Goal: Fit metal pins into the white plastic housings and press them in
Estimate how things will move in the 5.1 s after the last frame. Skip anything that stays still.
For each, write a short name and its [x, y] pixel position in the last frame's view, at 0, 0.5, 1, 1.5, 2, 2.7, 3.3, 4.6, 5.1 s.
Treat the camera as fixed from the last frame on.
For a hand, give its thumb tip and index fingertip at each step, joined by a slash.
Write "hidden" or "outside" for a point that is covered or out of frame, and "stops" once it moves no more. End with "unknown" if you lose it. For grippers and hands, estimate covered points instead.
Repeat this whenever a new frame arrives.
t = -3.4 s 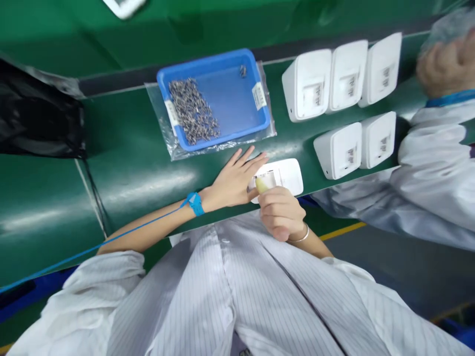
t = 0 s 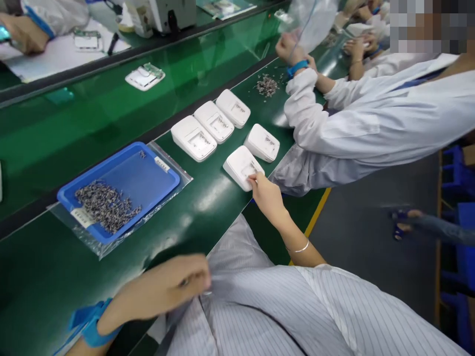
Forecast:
white plastic housing: [243, 167] [193, 226] [188, 227] [187, 226] [185, 227] [186, 226] [185, 232] [180, 237] [178, 235]
yellow pointed pressing tool: hidden hidden hidden hidden hidden hidden [187, 227] [173, 230] hidden
left hand: [209, 278]/[205, 280] [195, 234]/[182, 215] [197, 239]/[188, 208] [197, 238]/[187, 209] [197, 239]/[188, 209] [196, 240]/[190, 210] [185, 230]/[184, 209] [188, 232]/[186, 207] [191, 235]/[183, 210]
right hand: [247, 181]/[246, 180] [192, 234]/[192, 231] [185, 233]/[192, 232] [186, 231]/[193, 228] [188, 228]/[197, 220] [185, 230]/[195, 226] [178, 200]/[164, 209] [157, 206]/[156, 209] unknown

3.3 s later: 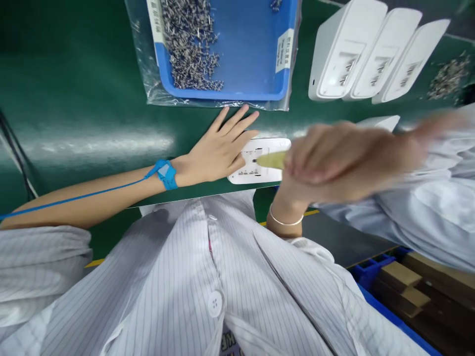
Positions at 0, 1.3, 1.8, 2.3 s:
yellow pointed pressing tool: [273, 160] [258, 149] hidden hidden
left hand: [244, 155]/[258, 132] [244, 160]/[265, 133] [253, 167]/[258, 134] [260, 189]/[284, 142]
right hand: [319, 122]/[259, 113] [293, 103]/[251, 103] unknown

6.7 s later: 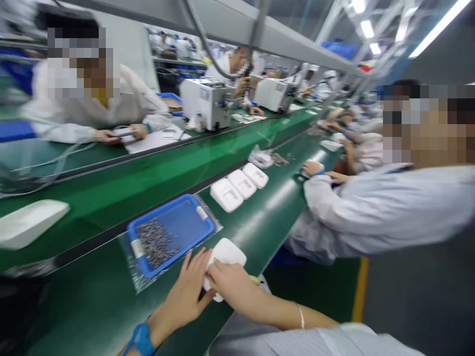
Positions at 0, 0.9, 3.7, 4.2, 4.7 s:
white plastic housing: [225, 265] [223, 268] [222, 268] [230, 344] [92, 205]
yellow pointed pressing tool: [255, 281] hidden [211, 283] hidden hidden
left hand: [215, 289]/[213, 254] [210, 271]/[212, 250] [222, 284]/[210, 243] outside/[222, 286] [143, 204]/[135, 189]
right hand: [211, 279]/[211, 277] [221, 265]/[217, 269] [237, 302]/[247, 306] [182, 240]/[183, 237] [176, 239]/[179, 241]

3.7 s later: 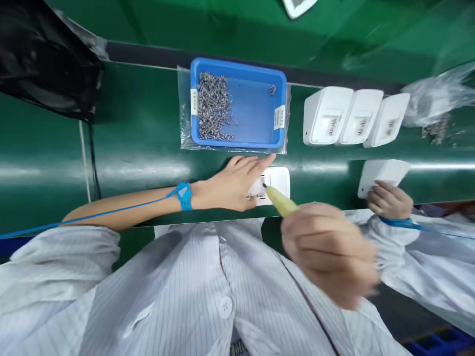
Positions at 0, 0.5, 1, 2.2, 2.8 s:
white plastic housing: [269, 185] [251, 241] outside hidden hidden
white plastic housing: [381, 176] [381, 176] [381, 176] [298, 196] [277, 189]
left hand: [257, 195]/[275, 154] [234, 252]/[269, 202] [242, 2]/outside [258, 202]/[282, 169] [256, 209]/[267, 175]
right hand: [352, 275]/[310, 254] [246, 126]/[246, 124] [239, 119]/[237, 125] [256, 199]/[256, 193] [256, 182]/[256, 186]

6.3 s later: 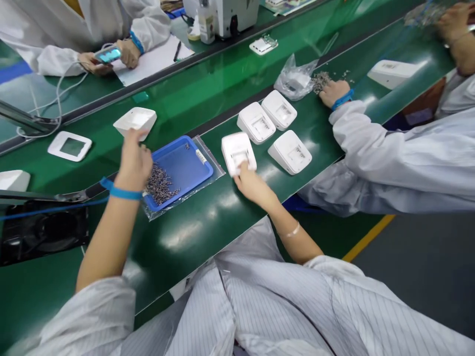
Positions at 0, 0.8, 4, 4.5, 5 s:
white plastic housing: [135, 123] [26, 177] stops
white plastic housing: [238, 153] [217, 224] [211, 218] [216, 221] [54, 134]
left hand: [164, 148]/[154, 133] [208, 223]/[211, 208] [217, 225]/[214, 203] [242, 228]/[229, 196] [103, 145]/[26, 143]
right hand: [234, 178]/[236, 171] [172, 176]/[179, 176] unknown

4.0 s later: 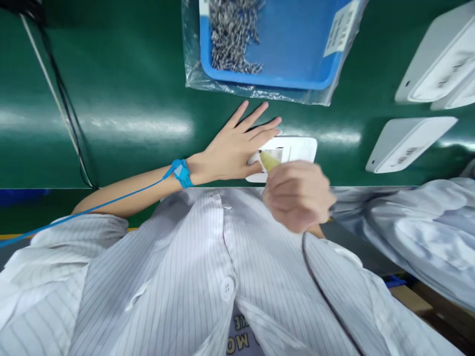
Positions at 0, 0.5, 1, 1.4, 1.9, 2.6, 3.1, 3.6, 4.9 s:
white plastic housing: [286, 156] [296, 169] hidden hidden hidden hidden hidden hidden hidden
white plastic housing: [407, 144] [407, 144] [407, 144] [407, 144] [407, 144] [407, 144] [407, 144] [407, 144] [290, 145]
small metal pin: hidden hidden hidden hidden hidden [309, 130] [299, 135] [318, 146] [272, 145]
left hand: [268, 164]/[282, 133] [295, 188]/[319, 142] unknown

